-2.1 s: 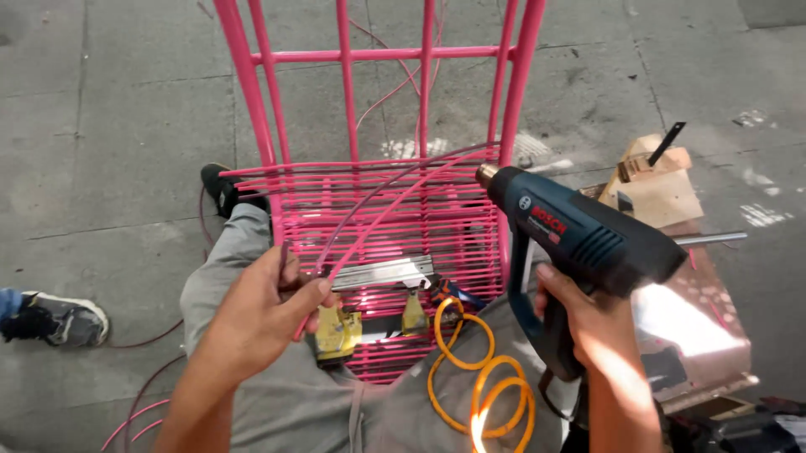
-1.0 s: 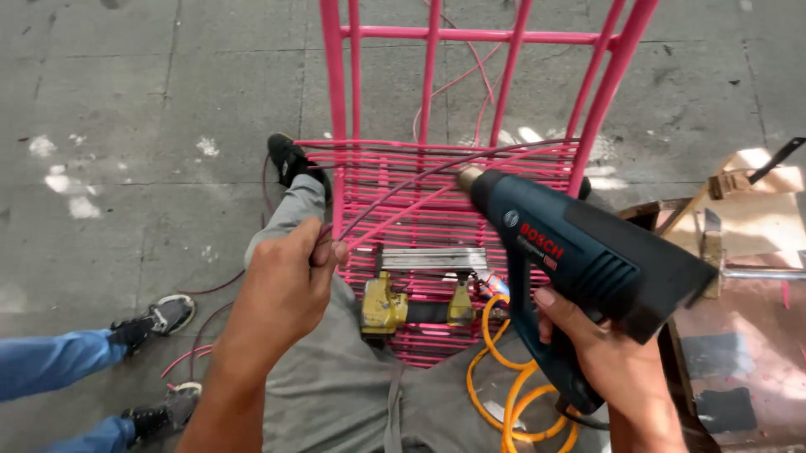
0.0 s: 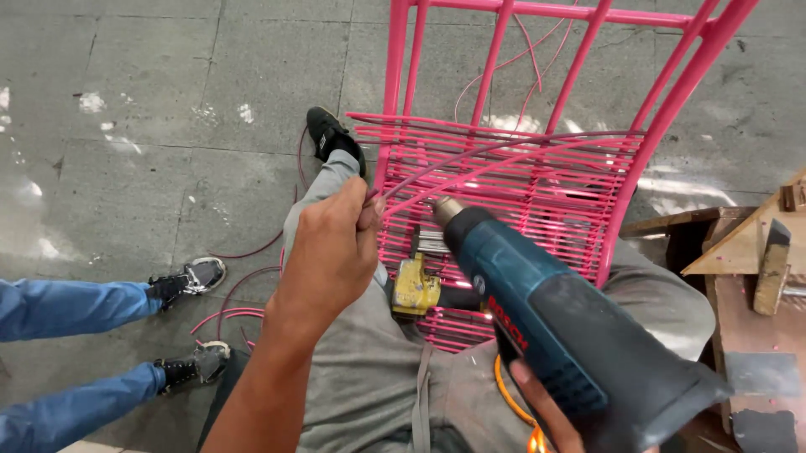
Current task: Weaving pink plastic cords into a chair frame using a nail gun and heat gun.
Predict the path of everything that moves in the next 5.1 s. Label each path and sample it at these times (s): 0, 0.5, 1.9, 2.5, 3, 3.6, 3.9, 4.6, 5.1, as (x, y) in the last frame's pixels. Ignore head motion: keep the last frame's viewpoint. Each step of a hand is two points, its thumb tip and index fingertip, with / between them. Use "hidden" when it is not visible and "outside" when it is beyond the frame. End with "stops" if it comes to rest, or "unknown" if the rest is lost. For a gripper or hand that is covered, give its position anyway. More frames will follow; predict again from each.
blue Bosch heat gun: (554, 315) (554, 310) (608, 251) (598, 261) (579, 265) (590, 278) (581, 287) (600, 315) (648, 322)
pink plastic cord: (479, 172) (487, 168) (462, 185) (436, 194) (426, 200) (444, 189) (465, 180) (483, 194) (480, 186)
dark purple plastic cord: (479, 151) (484, 148) (464, 161) (460, 159) (458, 160) (463, 153) (466, 154) (471, 174) (484, 176)
left hand: (379, 204)/(361, 213) (382, 210)/(367, 218) (376, 221)/(354, 234) (367, 223)/(355, 228) (367, 226)/(355, 228) (367, 224)/(356, 226) (373, 215)/(353, 230) (401, 260)/(390, 261) (385, 247)/(399, 257)
right hand: (529, 380)/(558, 343) (512, 369)/(561, 316) (562, 302)/(569, 289) (566, 314)/(568, 317) (542, 324)/(545, 338) (548, 343)/(556, 354) (544, 350)/(555, 348) (553, 361)/(571, 349) (600, 377)/(603, 378)

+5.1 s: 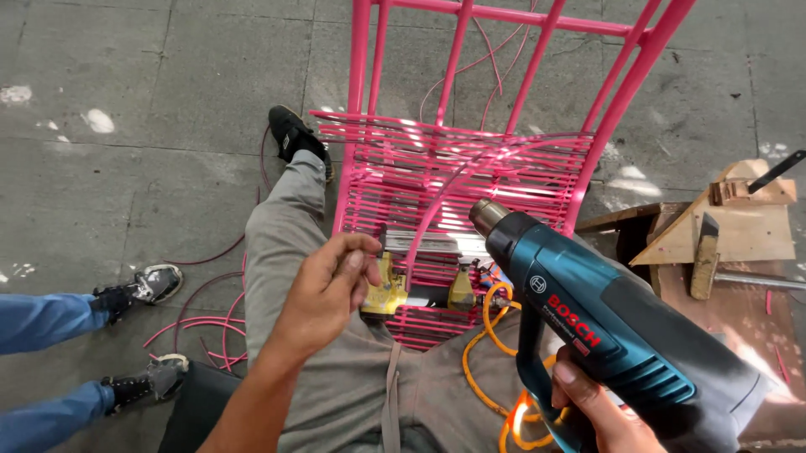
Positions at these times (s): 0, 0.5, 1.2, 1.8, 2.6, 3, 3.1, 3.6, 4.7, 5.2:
blue Bosch heat gun: (602, 315) (592, 327) (591, 323) (615, 323) (635, 312) (635, 312) (634, 323) (631, 317) (603, 254) (611, 235)
pink plastic cord: (447, 189) (463, 188) (463, 187) (469, 184) (465, 187) stops
left hand: (355, 249)/(370, 258) (417, 266)/(423, 289) (458, 283)/(415, 218) (420, 260)/(409, 244) (419, 276)/(400, 239) (436, 291)/(411, 261) (435, 293)/(410, 279) (434, 298)/(411, 302) (443, 216)/(440, 238) (442, 215)/(439, 240)
right hand: (561, 368)/(564, 370) (553, 374)/(558, 366) (555, 373)/(563, 372) (586, 379)/(591, 373) (616, 373)/(631, 364) (618, 376)/(626, 358) (623, 377)/(630, 366) (607, 373)/(626, 352) (575, 297)/(584, 289) (576, 289)/(584, 278)

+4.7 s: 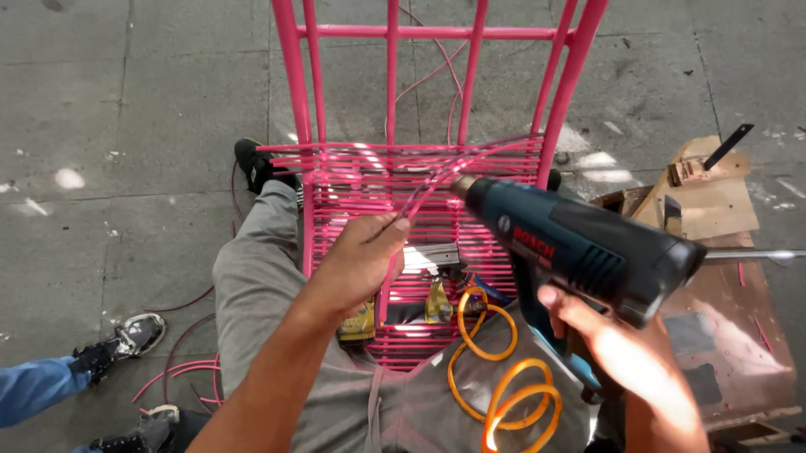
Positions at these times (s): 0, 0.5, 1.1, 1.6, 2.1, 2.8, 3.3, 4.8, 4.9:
blue Bosch heat gun: (569, 242) (575, 222) (607, 206) (601, 202) (579, 248) (791, 256) (789, 310) (745, 290) (745, 290)
pink plastic cord: (426, 195) (425, 192) (420, 196) (417, 195) (431, 197) (392, 188) (406, 203) (380, 201) (381, 198)
dark purple plastic cord: (426, 182) (425, 181) (421, 182) (419, 181) (429, 170) (408, 165) (419, 186) (394, 172) (388, 171)
left hand: (407, 222)/(407, 244) (405, 222)/(405, 247) (399, 224)/(404, 248) (397, 220)/(403, 242) (395, 237)/(408, 238) (299, 289)/(314, 258) (400, 372)/(412, 377) (459, 167)/(454, 163) (463, 159)/(453, 164)
right hand: (546, 288)/(555, 278) (546, 280)/(554, 267) (563, 244)/(575, 242) (554, 240)/(561, 245) (547, 293)/(549, 275) (692, 304)/(692, 281) (750, 335)/outside (471, 154)/(464, 165) (472, 151)/(465, 161)

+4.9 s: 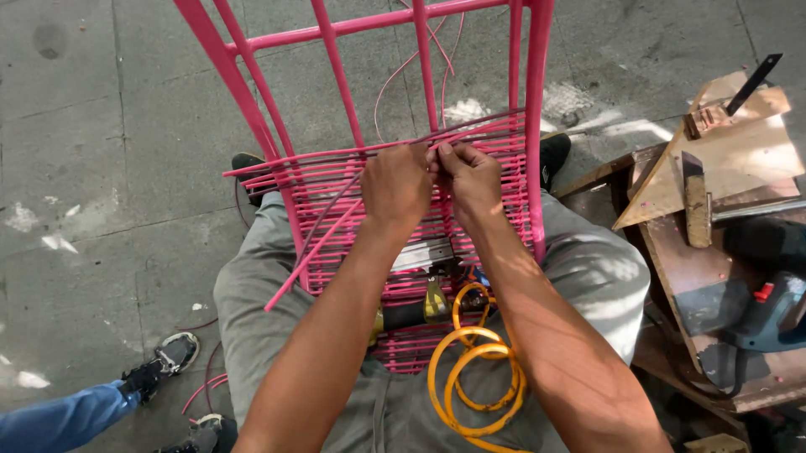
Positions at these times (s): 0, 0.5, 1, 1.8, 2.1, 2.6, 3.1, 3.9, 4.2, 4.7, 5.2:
yellow nail gun: (401, 310) (401, 310) (401, 310) (375, 307) (384, 306) (497, 196) (481, 172) (471, 158) stops
pink plastic cord: (353, 210) (338, 171) (333, 167) (338, 155) (339, 152) (337, 148) (330, 141) (337, 140) stops
dark purple plastic cord: (353, 182) (347, 99) stops
coiled orange air hose: (476, 372) (476, 372) (476, 372) (476, 372) (526, 343) (483, 377) (465, 348) (460, 345) stops
left hand: (431, 157)/(423, 163) (421, 145)/(416, 132) (414, 134)/(412, 135) (420, 144)/(418, 137) (411, 132)/(415, 134) (419, 128)/(425, 123) (417, 126)/(421, 124) (425, 116)/(424, 119) (422, 117)/(423, 119) (428, 120)/(427, 119) (428, 115)/(425, 111)
right hand: (444, 145)/(438, 155) (438, 129)/(434, 138) (426, 144)/(432, 169) (389, 337)/(362, 281) (401, 332)/(379, 274) (469, 229)/(472, 231) (454, 198)/(460, 204) (447, 188)/(449, 193) (444, 187)/(447, 175) (444, 187)/(447, 172) (445, 181)/(447, 173)

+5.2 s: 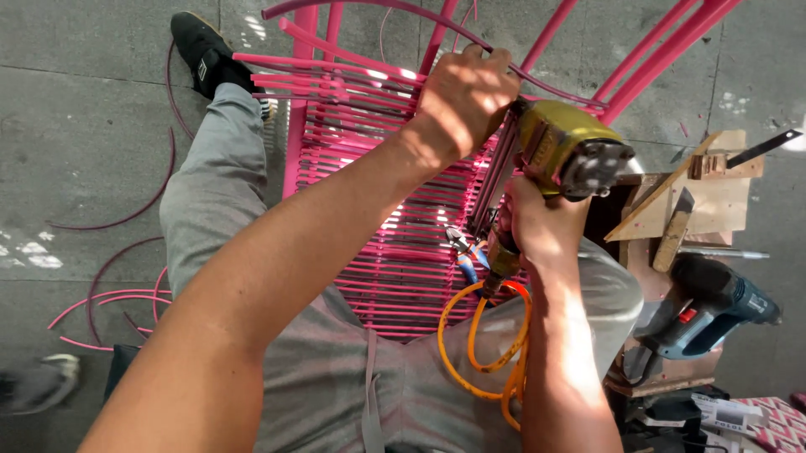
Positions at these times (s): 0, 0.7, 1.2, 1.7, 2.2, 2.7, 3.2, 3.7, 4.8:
yellow nail gun: (552, 157) (542, 224) (527, 224) (490, 196) (466, 151) (463, 150) (459, 145) (474, 208) (430, 188)
pink plastic cord: (401, 74) (382, 90) (441, 97) (444, 93) (333, 53) (338, 56) (339, 50) (388, 77) (393, 75)
pink chair frame: (453, 113) (453, 113) (472, 123) (475, 111) (475, 111) (475, 111) (475, 111) (483, 116) (483, 117)
coiled orange air hose: (485, 346) (463, 382) (468, 377) (450, 359) (426, 328) (422, 328) (422, 321) (431, 346) (415, 349)
left hand: (501, 94)/(499, 88) (463, 102)/(461, 103) (406, 94)/(410, 92) (414, 78)/(405, 90) (411, 83)/(403, 90) (416, 83)/(399, 91) (425, 79)/(416, 83) (358, 71)/(353, 73) (351, 64)/(336, 55)
right hand: (515, 177)/(521, 171) (503, 246)/(509, 247) (491, 244)/(497, 249) (455, 217)/(465, 215) (435, 180)/(431, 191) (428, 176)/(426, 180) (427, 175)/(427, 176) (437, 229)/(445, 227) (394, 204)/(397, 211)

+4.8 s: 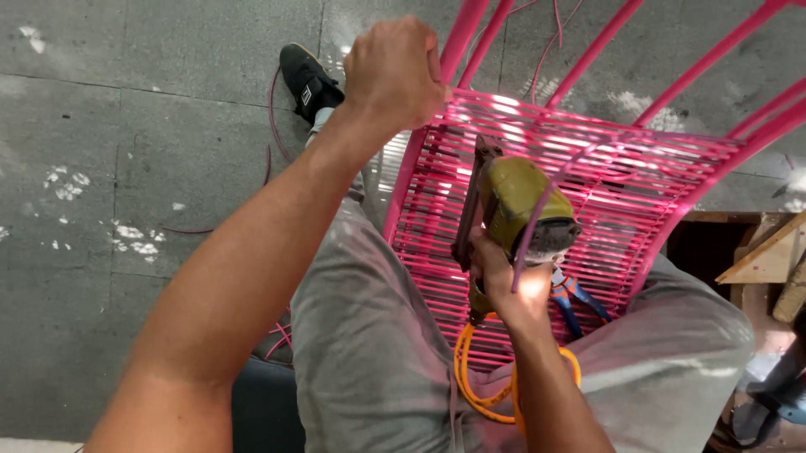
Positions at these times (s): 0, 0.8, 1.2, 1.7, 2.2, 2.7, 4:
yellow nail gun: (519, 214) (497, 166) (494, 167) (483, 167) (469, 153) (473, 229) (481, 153)
pink plastic cord: (485, 97) (503, 107) (506, 107) (508, 109) (525, 101) (508, 97) (531, 106)
pink chair frame: (579, 138) (558, 135) (562, 134) (555, 131) (556, 129) (566, 132) (557, 132)
coiled orange air hose: (491, 377) (434, 338) (432, 341) (421, 341) (426, 346) (479, 376) (434, 345)
left hand: (441, 86)/(428, 77) (415, 94)/(416, 72) (414, 92)/(416, 77) (423, 91)/(417, 69) (439, 76)/(420, 52) (436, 78)/(428, 65) (422, 79)/(419, 64)
right hand: (479, 228)/(481, 236) (456, 199)/(456, 186) (450, 198)/(454, 160) (434, 193)/(445, 160) (428, 184)/(434, 179) (454, 257)/(475, 217) (440, 175)/(446, 171)

